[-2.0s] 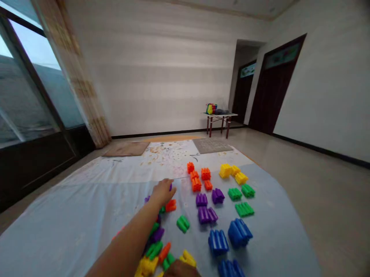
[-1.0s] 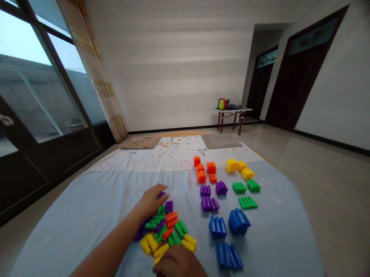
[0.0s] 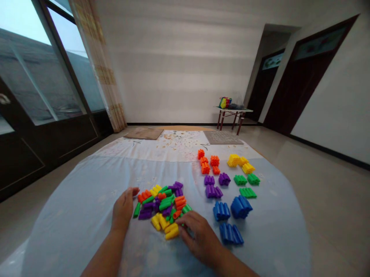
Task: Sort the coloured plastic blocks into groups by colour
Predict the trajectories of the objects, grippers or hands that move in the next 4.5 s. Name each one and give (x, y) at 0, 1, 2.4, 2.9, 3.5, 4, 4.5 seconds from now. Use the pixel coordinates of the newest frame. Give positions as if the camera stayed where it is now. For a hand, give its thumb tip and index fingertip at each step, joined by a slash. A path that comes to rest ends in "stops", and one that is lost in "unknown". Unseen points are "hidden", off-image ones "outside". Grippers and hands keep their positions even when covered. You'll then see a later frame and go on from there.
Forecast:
purple ridged block: (178, 185) (178, 182) (218, 186) (216, 188) (208, 189) hidden hidden
orange ridged block: (180, 202) (180, 202) (180, 202) (180, 202) (180, 202) (179, 200) (185, 195)
right hand: (180, 229)/(174, 227) (182, 184)/(181, 177) (222, 190)/(219, 186) (220, 198)/(219, 189) (208, 194)/(210, 189) (182, 201)/(180, 195) (182, 196)/(185, 187)

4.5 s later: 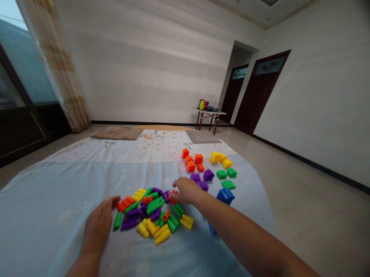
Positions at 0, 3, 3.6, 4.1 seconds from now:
orange ridged block: (173, 195) hidden (199, 158) (199, 158)
green three-tube block: (155, 205) (155, 205) (155, 205) (167, 204)
right hand: (171, 198)/(173, 188) (192, 158)/(185, 153) (161, 208)/(155, 199) (177, 205)/(168, 203)

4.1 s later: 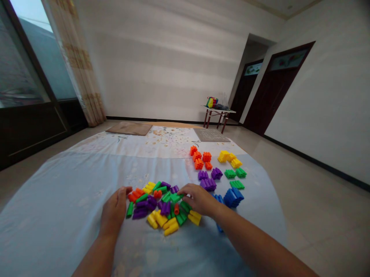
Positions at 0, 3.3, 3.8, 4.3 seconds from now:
green three-tube block: (175, 198) (232, 171) stops
right hand: (185, 200)/(176, 197) (210, 184)/(206, 177) (179, 224)/(178, 211) (178, 227)/(175, 216)

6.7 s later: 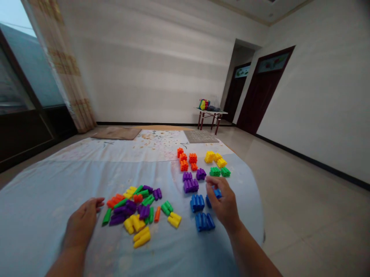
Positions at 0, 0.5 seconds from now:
right hand: (209, 187)/(206, 181) (165, 213)/(163, 203)

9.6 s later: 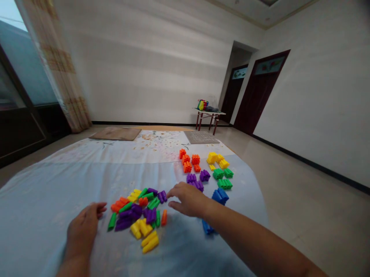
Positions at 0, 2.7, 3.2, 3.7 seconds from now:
yellow two-tube block: (145, 228) (214, 160) (212, 164) hidden
right hand: (171, 204)/(168, 199) (217, 166)/(212, 158) (216, 167)/(210, 162) (191, 176)/(186, 172)

